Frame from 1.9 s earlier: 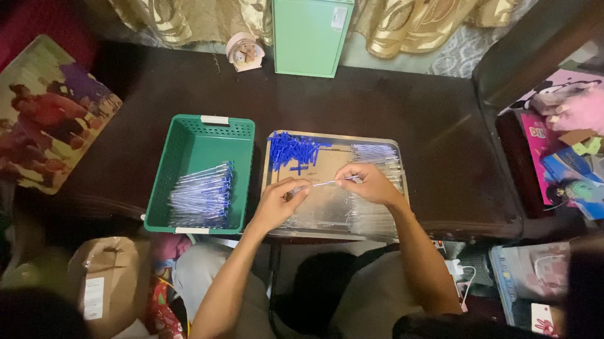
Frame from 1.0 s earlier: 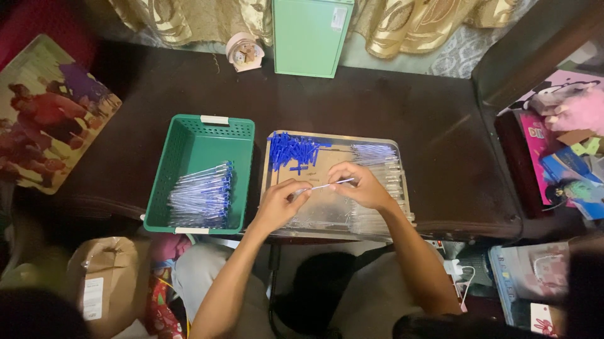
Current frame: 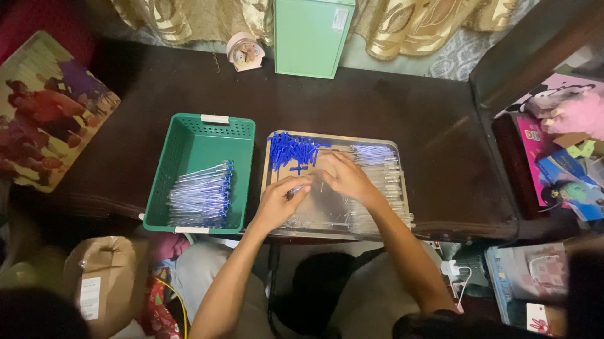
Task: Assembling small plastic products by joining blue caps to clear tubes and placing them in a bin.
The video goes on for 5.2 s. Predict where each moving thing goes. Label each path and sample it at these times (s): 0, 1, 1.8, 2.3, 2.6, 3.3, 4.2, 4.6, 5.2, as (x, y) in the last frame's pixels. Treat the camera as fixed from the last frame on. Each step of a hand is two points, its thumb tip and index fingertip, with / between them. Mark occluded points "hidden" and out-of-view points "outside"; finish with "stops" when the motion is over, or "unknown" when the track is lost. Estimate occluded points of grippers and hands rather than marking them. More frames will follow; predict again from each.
blue pen cap: hidden hidden hidden hidden hidden (314, 168) (314, 184) (311, 186) (311, 189)
right hand: (322, 173)/(317, 159) (323, 178)/(322, 171) (324, 185)/(324, 175) (322, 165)/(319, 157) (320, 165)/(320, 163) (322, 169)/(323, 170) (320, 182)/(310, 180) (316, 190)/(309, 186) (317, 191)/(309, 188)

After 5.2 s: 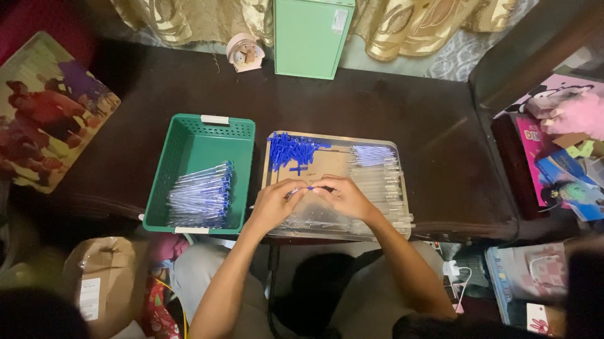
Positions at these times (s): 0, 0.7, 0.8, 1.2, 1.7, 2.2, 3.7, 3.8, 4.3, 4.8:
clear pen barrel: (293, 191) (297, 193) (297, 193) (296, 196) (299, 198) (234, 172) hidden hidden hidden hidden
blue pen cap: (311, 188) (315, 188) (314, 188) (310, 192) (309, 196) (254, 168) hidden hidden hidden hidden
left hand: (304, 191)/(308, 188) (304, 198)/(306, 192) (305, 198)/(305, 192) (303, 199)/(303, 193) (302, 203)/(304, 194) (250, 172)/(254, 169) (366, 198)/(371, 189) (372, 194)/(375, 185) (378, 199)/(374, 196) (380, 203)/(377, 197)
right hand: (316, 191)/(308, 188) (312, 192)/(307, 189) (312, 191)/(307, 189) (306, 198)/(305, 189) (301, 204)/(305, 191) (320, 188)/(319, 173) (378, 146)/(366, 147) (378, 145)/(366, 146) (377, 145)/(365, 147) (371, 147)/(360, 150)

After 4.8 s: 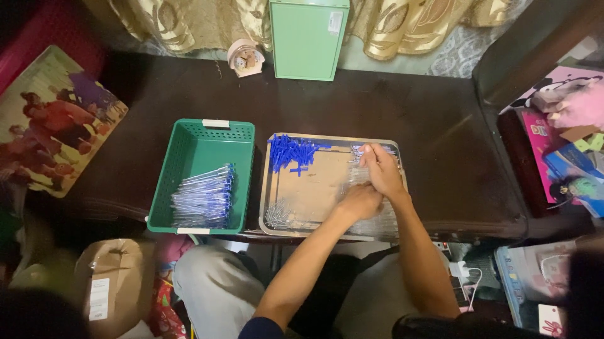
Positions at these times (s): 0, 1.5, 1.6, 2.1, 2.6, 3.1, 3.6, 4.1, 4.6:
clear pen barrel: hidden (375, 199) (366, 194) (298, 185) (294, 183) (292, 183) (292, 185) (292, 185) (296, 188)
left hand: (380, 204)/(377, 199) (372, 202)/(368, 199) (356, 200)/(355, 196) (304, 192)/(309, 181) (295, 189)/(301, 179) (293, 190)/(301, 179) (292, 191)/(299, 181) (293, 192)/(299, 182) (298, 195)/(304, 184)
right hand: (368, 148)/(358, 152) (374, 148)/(365, 153) (369, 153)/(366, 151) (346, 190)/(343, 174) (342, 194)/(338, 182) (343, 195)/(340, 187) (342, 195)/(340, 191) (338, 197)/(338, 193) (334, 201)/(332, 199)

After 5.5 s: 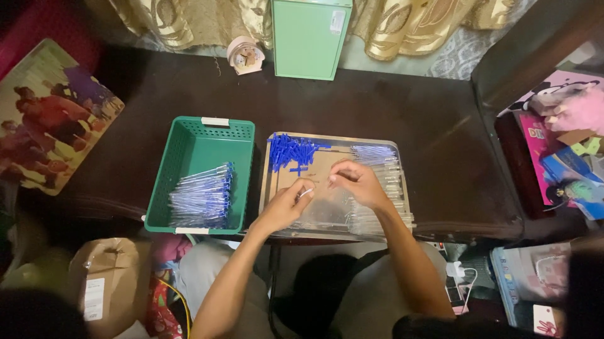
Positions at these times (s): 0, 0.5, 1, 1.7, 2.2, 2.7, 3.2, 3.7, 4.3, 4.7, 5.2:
thin ink refill: hidden hidden hidden hidden hidden hidden hidden (352, 172) (337, 186) (329, 190) (326, 189)
right hand: (333, 179)/(330, 173) (319, 184)/(327, 169) (316, 185)/(325, 166) (352, 162)/(349, 154) (375, 155)/(374, 150) (373, 154)/(371, 153) (374, 157)/(372, 151) (341, 175)/(340, 169) (333, 193)/(331, 188) (336, 193)/(328, 183) (337, 183)/(333, 177)

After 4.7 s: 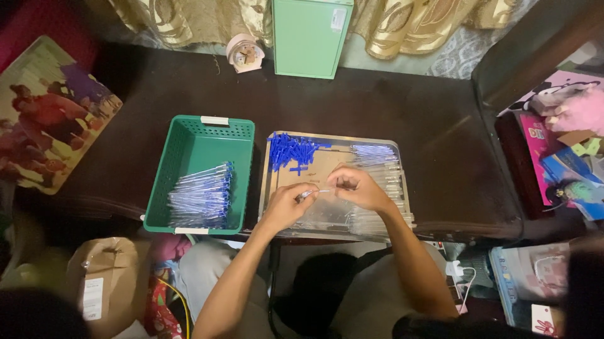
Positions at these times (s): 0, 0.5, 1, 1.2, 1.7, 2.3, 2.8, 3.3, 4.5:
clear pen barrel: (302, 195) (301, 195) (303, 198) (303, 198) (301, 196) (296, 191) (291, 185) (291, 184) (301, 193)
left hand: (313, 196)/(319, 193) (312, 196)/(318, 193) (313, 199)/(318, 195) (316, 201)/(321, 196) (317, 197)/(322, 192) (311, 190)/(314, 189) (302, 186)/(306, 181) (300, 187)/(304, 182) (313, 194)/(316, 190)
right hand: (336, 192)/(328, 183) (337, 183)/(332, 177) (330, 183)/(326, 179) (329, 183)/(326, 177) (337, 172)/(321, 169) (322, 171)/(318, 152) (327, 165)/(323, 148) (322, 151)/(321, 149) (329, 188)/(323, 187)

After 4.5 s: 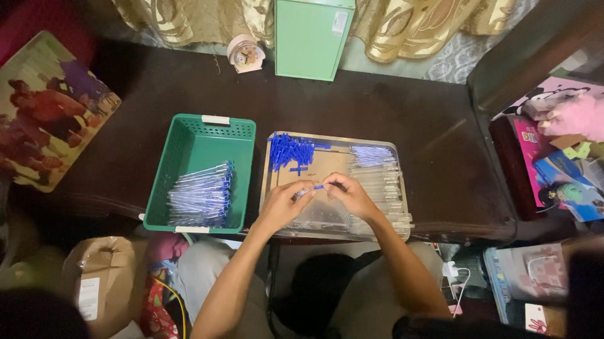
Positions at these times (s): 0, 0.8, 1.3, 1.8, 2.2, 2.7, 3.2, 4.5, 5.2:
clear pen barrel: (300, 193) (304, 198) (304, 199) (305, 201) (305, 200) (304, 201) (287, 195) (277, 197) (273, 197)
blue pen cap: (318, 187) (322, 192) (317, 196) (322, 196) (321, 196) (316, 198) (316, 190) (308, 193) (307, 194)
left hand: (312, 194)/(315, 190) (309, 202)/(309, 197) (310, 203)/(306, 196) (313, 206)/(308, 198) (310, 206)/(307, 198) (309, 205)/(305, 198) (307, 194)/(310, 191) (296, 197)/(300, 193) (293, 199)/(297, 192)
right hand: (327, 188)/(321, 187) (319, 194)/(316, 195) (317, 196)/(312, 194) (324, 194)/(316, 194) (321, 195)/(313, 194) (315, 200)/(309, 187) (322, 189)/(322, 187) (313, 192)/(314, 192) (316, 190)/(315, 189)

